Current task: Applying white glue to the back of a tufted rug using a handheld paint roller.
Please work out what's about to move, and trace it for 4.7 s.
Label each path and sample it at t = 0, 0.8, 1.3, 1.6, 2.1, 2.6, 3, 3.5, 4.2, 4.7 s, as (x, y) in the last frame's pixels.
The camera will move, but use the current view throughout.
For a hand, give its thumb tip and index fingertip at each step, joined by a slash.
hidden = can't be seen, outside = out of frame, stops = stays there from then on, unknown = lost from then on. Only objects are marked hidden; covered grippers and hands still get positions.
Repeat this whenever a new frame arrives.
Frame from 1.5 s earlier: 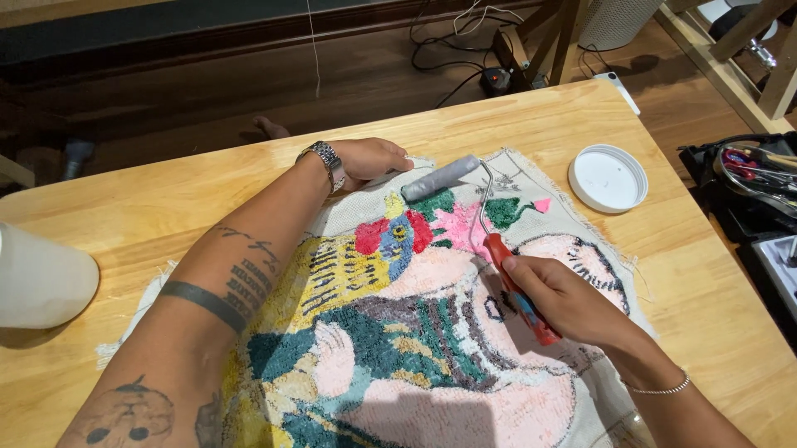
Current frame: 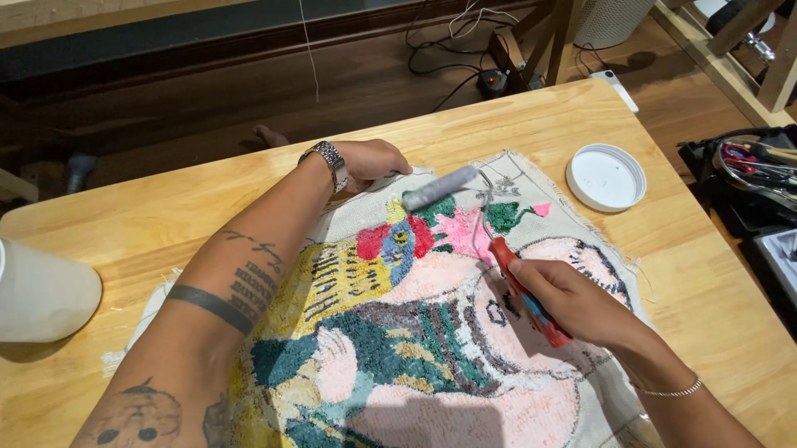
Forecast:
small paint roller with red handle: (497, 243) (491, 230) (596, 275) (537, 268) (535, 259) (585, 266) (591, 263) (561, 255) (546, 255) (528, 265)
left hand: (411, 170)/(408, 178) (415, 171)/(420, 179) (453, 174)/(417, 190) (446, 181)/(437, 180) (444, 173)/(434, 172) (437, 161)/(428, 162) stops
right hand: (517, 267)/(513, 302) (510, 258)/(514, 295) (624, 295)/(619, 348) (565, 291)/(566, 331) (561, 280)/(574, 313) (634, 276)/(642, 299) (629, 262)/(646, 289) (598, 256)/(614, 271) (590, 248)/(601, 256) (563, 256)/(577, 263)

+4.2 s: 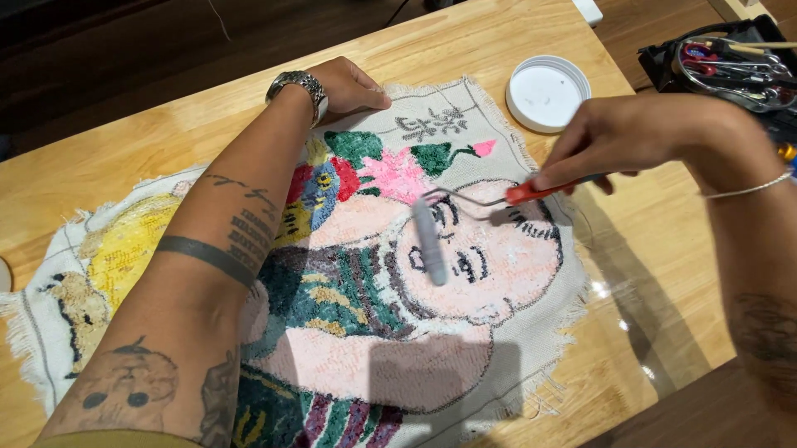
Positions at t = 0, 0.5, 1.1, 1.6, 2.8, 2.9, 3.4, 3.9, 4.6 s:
small paint roller with red handle: (503, 199) (482, 212) (550, 201) (557, 188) (574, 182) (561, 191) (562, 207) (557, 231) (558, 228)
left hand: (390, 106)/(383, 103) (389, 104)/(379, 100) (387, 104)/(376, 105) (383, 102)/(374, 101) (384, 104)/(372, 107) (384, 104)/(372, 109) (379, 99)/(367, 96) (609, 430)/(589, 351) (599, 441)/(577, 356)
right hand: (548, 187)/(561, 195) (517, 199)/(535, 205) (587, 187)/(605, 191) (609, 180)/(617, 185) (608, 172)/(618, 174) (605, 180)/(619, 177) (592, 202)/(604, 203) (605, 221)/(617, 213) (610, 210)/(618, 204)

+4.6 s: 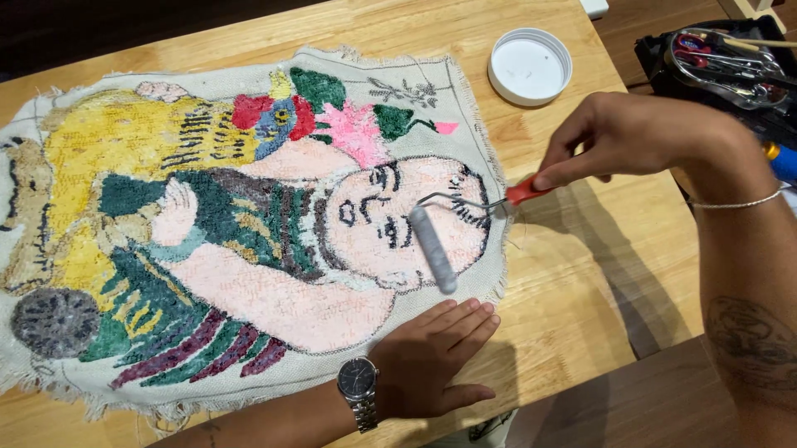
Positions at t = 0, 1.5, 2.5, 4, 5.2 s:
small paint roller with red handle: (503, 199) (547, 173) (475, 197) (467, 184) (458, 168)
left hand: (493, 396)/(492, 318) (558, 370)/(534, 279) (559, 365)/(539, 275) stops
right hand: (550, 186)/(564, 183) (591, 162)/(599, 162) (504, 187)/(519, 179) (508, 172)/(521, 173) (482, 158)/(510, 153)

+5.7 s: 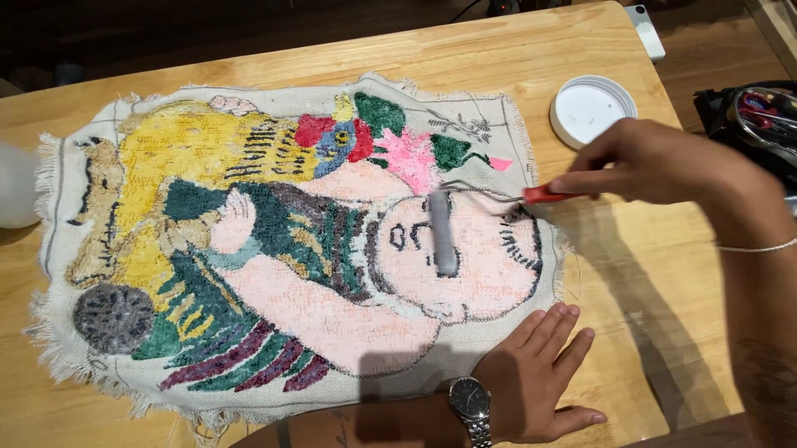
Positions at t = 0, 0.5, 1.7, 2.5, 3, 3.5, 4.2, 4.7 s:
small paint roller with red handle: (519, 198) (557, 195) (618, 277) (582, 307) (590, 298) (581, 247) (608, 324) (615, 335)
left hand: (597, 420)/(581, 329) (596, 420)/(581, 329) (488, 193)/(485, 200) (525, 172)/(521, 173) (528, 167)/(526, 167) (528, 159)/(528, 160) (525, 149)/(521, 160) (525, 149)/(523, 152)
right hand: (556, 193)/(579, 193) (592, 189)/(618, 201) (662, 346)/(633, 321) (612, 377)/(595, 335) (611, 360)/(602, 313) (591, 306)/(581, 263) (636, 403)/(622, 341) (656, 415)/(632, 342)

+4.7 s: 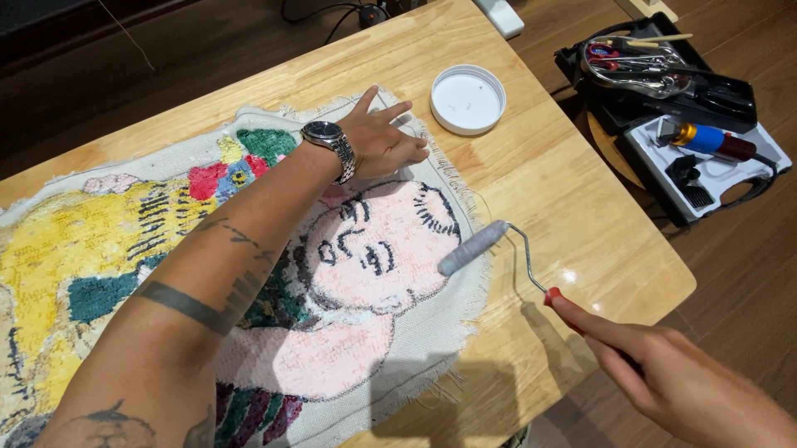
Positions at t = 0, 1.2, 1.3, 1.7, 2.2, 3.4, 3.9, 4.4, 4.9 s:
small paint roller with red handle: (545, 291) (482, 242) (499, 263) (526, 244) (514, 293) (508, 349) (469, 308) (493, 339) (501, 349)
left hand: (422, 149)/(425, 151) (416, 135)/(424, 148) (418, 137)/(424, 150) (415, 134)/(423, 155) (415, 133)/(422, 147) (418, 135)/(421, 148) (427, 140)/(422, 146) stops
right hand: (595, 349)/(560, 293) (512, 277)/(484, 247) (534, 305)/(507, 273) (558, 297)/(531, 261) (546, 338)/(512, 293) (549, 425)/(520, 359) (514, 360)/(487, 313) (533, 404)/(503, 346) (543, 407)/(513, 354)

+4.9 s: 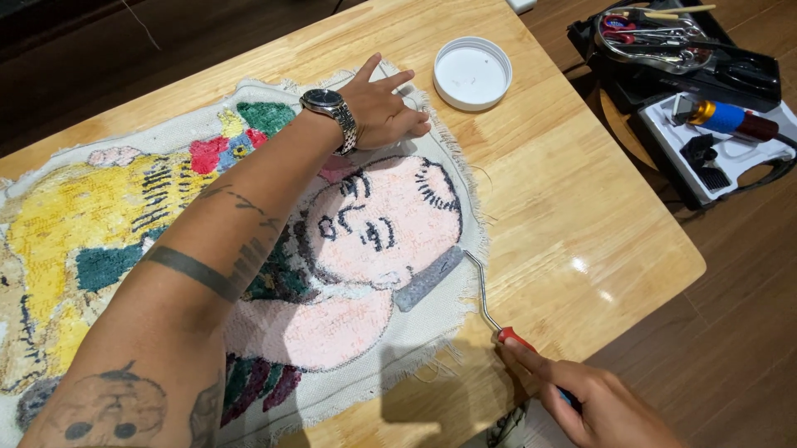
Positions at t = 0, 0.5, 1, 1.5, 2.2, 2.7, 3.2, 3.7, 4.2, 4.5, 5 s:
small paint roller with red handle: (499, 330) (538, 294) (481, 214) (507, 221) (518, 209) (502, 205) (533, 187) (501, 175) (516, 154) (522, 146) (394, 143)
left hand: (425, 117)/(424, 127) (417, 112)/(427, 105) (491, 388)/(499, 346) (496, 411)/(493, 327) (501, 416)/(505, 341) (503, 415)/(506, 338) (514, 404)/(510, 327) (525, 400)/(518, 319) (550, 349)/(532, 275) (548, 349)/(533, 276) (546, 364)/(538, 290)
right hand: (539, 386)/(511, 334) (624, 346)/(602, 303) (526, 212)/(543, 209) (542, 228)/(558, 213) (553, 211)/(575, 195) (541, 200)/(563, 187) (573, 181)/(583, 171) (532, 171)/(554, 163) (550, 141)/(571, 131) (555, 136)/(573, 138) (425, 138)/(448, 134)

